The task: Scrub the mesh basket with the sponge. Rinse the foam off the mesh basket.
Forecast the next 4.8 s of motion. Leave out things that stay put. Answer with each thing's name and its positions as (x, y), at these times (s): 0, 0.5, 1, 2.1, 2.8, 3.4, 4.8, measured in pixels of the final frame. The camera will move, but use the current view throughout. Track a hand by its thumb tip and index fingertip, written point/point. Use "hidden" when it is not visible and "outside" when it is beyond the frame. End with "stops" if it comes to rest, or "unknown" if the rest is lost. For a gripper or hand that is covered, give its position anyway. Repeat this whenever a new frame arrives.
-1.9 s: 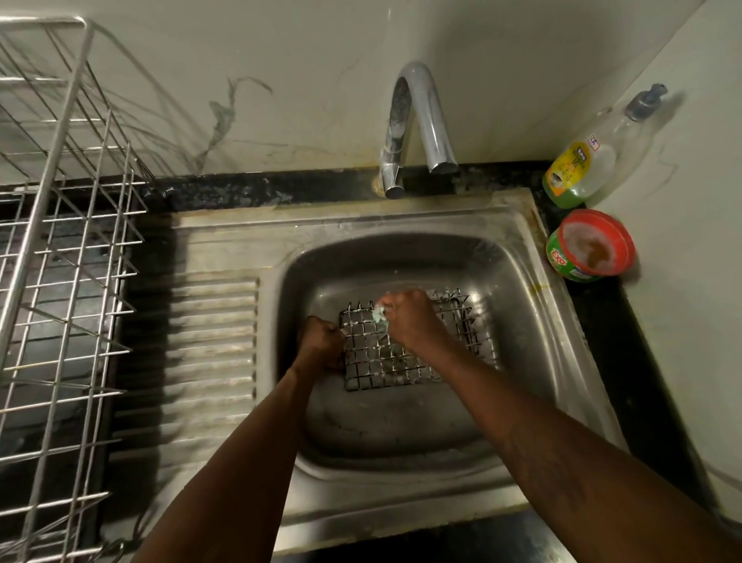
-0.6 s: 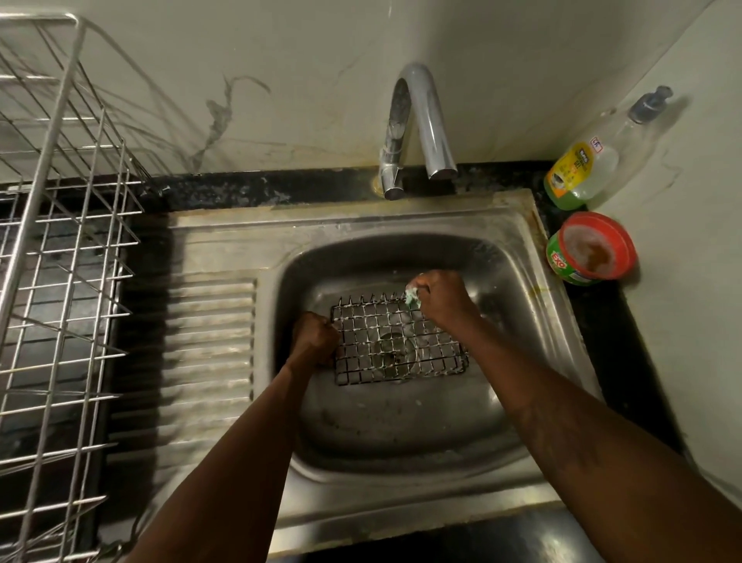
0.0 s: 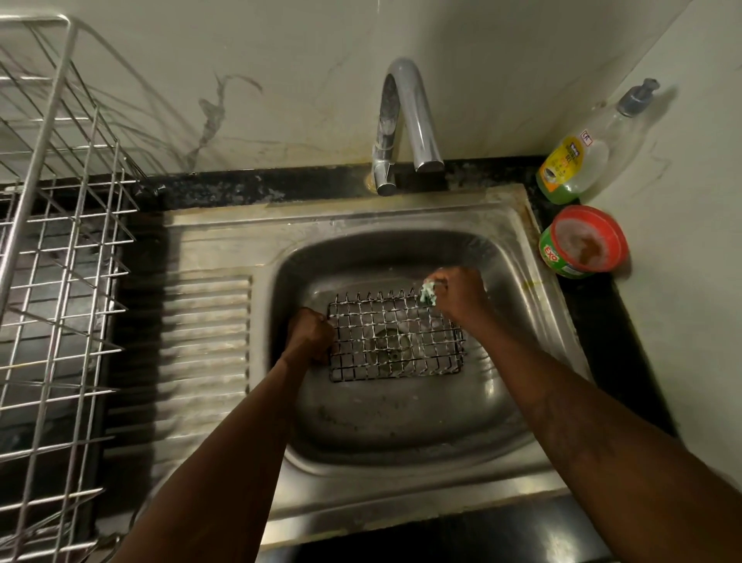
small green sponge: (429, 291) (441, 333) (454, 337) (394, 308) (548, 239) (540, 237) (583, 243)
left hand: (329, 326)/(332, 328) (326, 327)/(326, 327) (326, 323)/(329, 325) (346, 316)/(353, 318) (557, 255)/(557, 255) (469, 262)/(475, 261) (330, 293)/(328, 307)
right hand: (438, 286)/(429, 282) (446, 326)/(440, 321) (460, 345)/(457, 338) (404, 320)/(405, 307) (588, 249)/(589, 238) (582, 247)/(574, 230) (444, 284)/(448, 292)

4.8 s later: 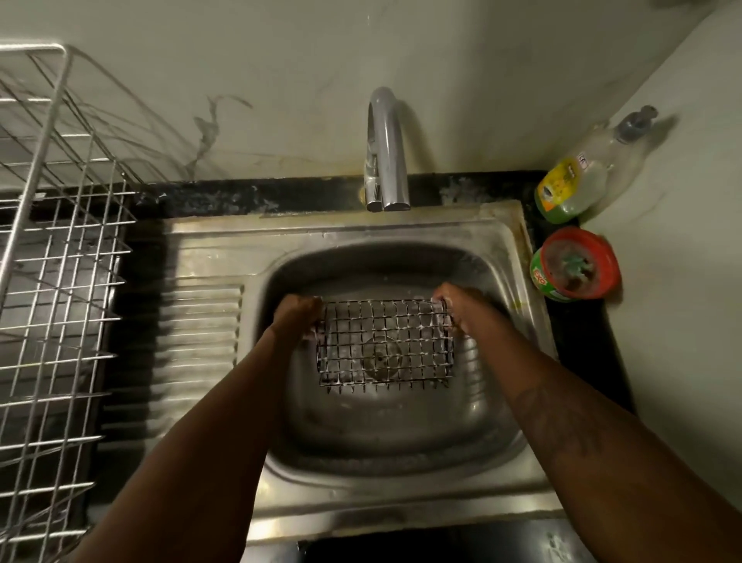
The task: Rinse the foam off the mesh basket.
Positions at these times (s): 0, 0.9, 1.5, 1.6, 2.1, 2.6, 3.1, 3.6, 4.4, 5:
wire mesh basket: (384, 342) (382, 331) (383, 319) (382, 319) (385, 320) (392, 321) (384, 322) (391, 332) (380, 335) (376, 329)
chrome tap handle: (372, 192) (372, 192) (372, 192) (372, 192) (372, 192) (358, 198) (356, 205) stops
left hand: (321, 301)/(319, 314) (322, 327)/(312, 318) (321, 327)/(314, 329) (318, 314)/(314, 320) (385, 199)/(372, 220) (363, 195)/(374, 211) (357, 273)/(361, 281) (356, 292)/(362, 295) (349, 293)/(356, 295) (346, 287)/(355, 288)
right hand: (433, 298)/(437, 306) (446, 320)/(454, 319) (440, 312)/(450, 293) (436, 308)/(443, 288) (408, 306)/(407, 295) (400, 299)/(400, 291) (390, 285)/(383, 279) (388, 299)/(376, 297) (369, 298)/(365, 305) (362, 291)/(359, 300)

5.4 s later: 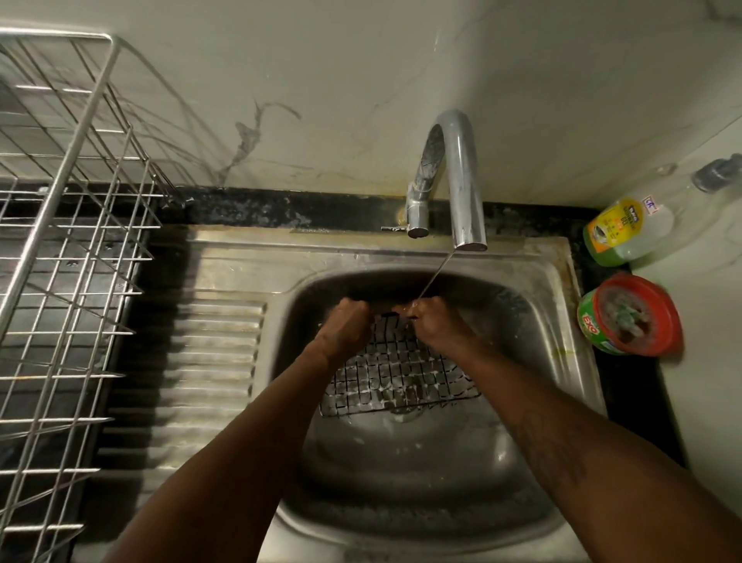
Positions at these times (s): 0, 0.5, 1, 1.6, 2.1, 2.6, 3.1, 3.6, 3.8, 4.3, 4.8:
wire mesh basket: (394, 364) (387, 370) (392, 369) (383, 381) (379, 395) (385, 388) (386, 390) (395, 415) (430, 413) (432, 406) (437, 398)
left hand: (371, 318)/(379, 315) (369, 324)/(377, 327) (377, 318)/(381, 326) (376, 330)/(381, 334) (374, 333)/(380, 335) (391, 324)/(393, 328) (402, 321)/(404, 325) (389, 333)/(394, 331) (393, 327)/(396, 327) (385, 331)/(387, 332) (380, 322)/(379, 334)
right hand: (408, 316)/(393, 313) (408, 324)/(396, 322) (407, 326)/(402, 328) (414, 329)/(385, 315) (396, 319)/(394, 312) (414, 326)/(398, 307) (410, 319)/(399, 317) (404, 335)/(397, 337) (405, 328)/(402, 335) (411, 327)/(401, 323) (440, 321)/(420, 311)

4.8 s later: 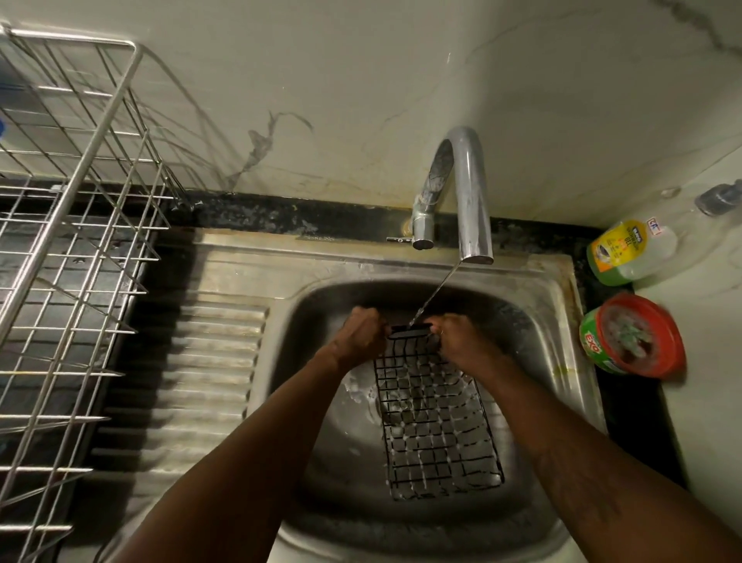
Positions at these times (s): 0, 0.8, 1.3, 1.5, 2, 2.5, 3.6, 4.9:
wire mesh basket: (435, 412) (425, 407) (422, 405) (414, 403) (412, 406) (412, 402) (448, 416) (431, 412)
left hand: (380, 332)/(379, 344) (373, 327)/(377, 334) (361, 326)/(362, 338) (358, 325)/(358, 338) (356, 331)/(357, 342) (359, 323)/(365, 335) (402, 330)/(417, 326) (396, 336)/(395, 342)
right hand: (441, 334)/(421, 323) (415, 335)/(389, 317) (413, 317)/(408, 321) (403, 324)/(390, 316) (406, 320)/(400, 323) (415, 322)/(408, 315) (428, 334)/(414, 333) (400, 342)/(396, 338)

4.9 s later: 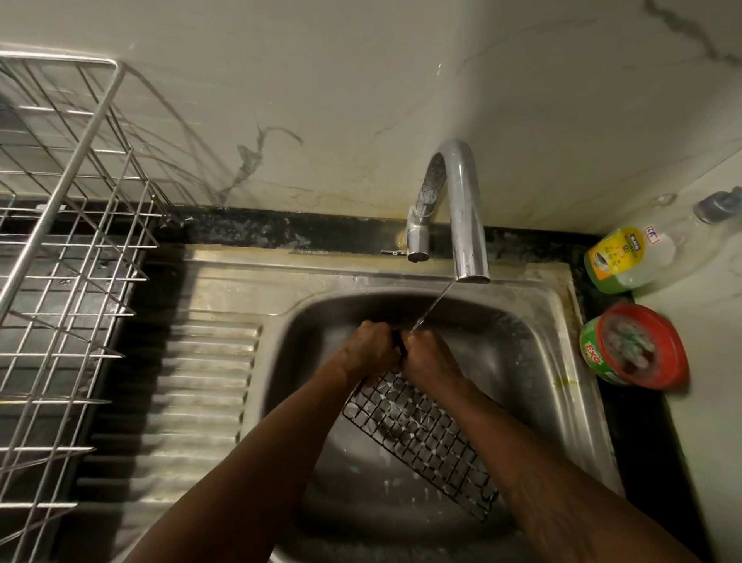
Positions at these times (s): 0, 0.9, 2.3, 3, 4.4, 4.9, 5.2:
wire mesh basket: (431, 427) (439, 394) (411, 387) (430, 393) (392, 386) (399, 389) (389, 391)
left hand: (394, 349)/(393, 355) (375, 345)/(373, 350) (349, 341)/(349, 348) (390, 338)/(393, 348) (357, 338)/(356, 346) (365, 341)/(364, 346) (373, 341)/(381, 341)
right hand: (398, 354)/(394, 350) (411, 342)/(408, 342) (414, 344)/(396, 331) (424, 352)/(407, 353) (410, 338)/(399, 332) (413, 344)/(399, 337) (400, 348)/(385, 337)

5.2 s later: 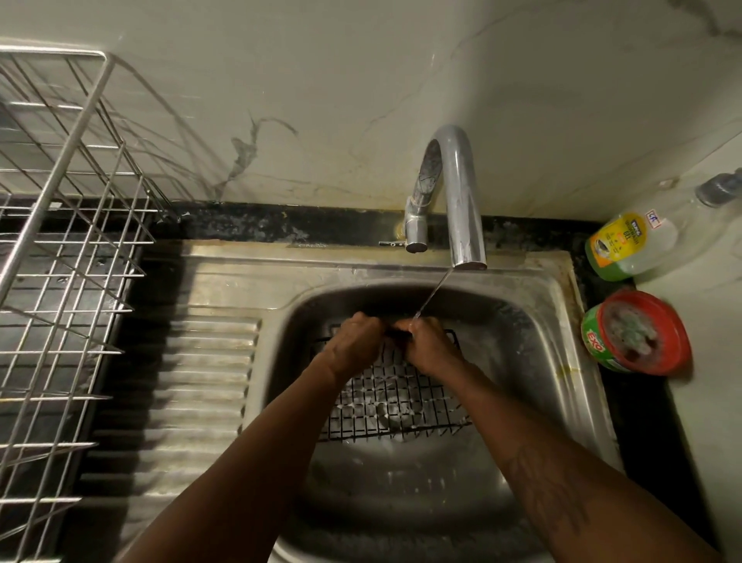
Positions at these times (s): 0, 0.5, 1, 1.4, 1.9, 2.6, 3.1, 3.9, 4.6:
wire mesh basket: (391, 383) (387, 391) (387, 393) (384, 393) (384, 404) (376, 425) (409, 434) (425, 423) (399, 416)
left hand: (373, 334)/(381, 333) (368, 341)/(375, 344) (371, 343)/(373, 351) (374, 340)/(381, 342) (387, 337)/(386, 351) (380, 345)/(393, 328) (384, 349)/(386, 351) (386, 339)/(381, 351) (364, 343)/(358, 350)
right hand: (401, 340)/(385, 329) (406, 331)/(395, 326) (410, 338)/(403, 336) (403, 337)/(393, 337) (410, 336)/(408, 324) (397, 329)/(392, 325) (398, 342)/(386, 343) (414, 337)/(408, 337) (411, 336)/(397, 326)

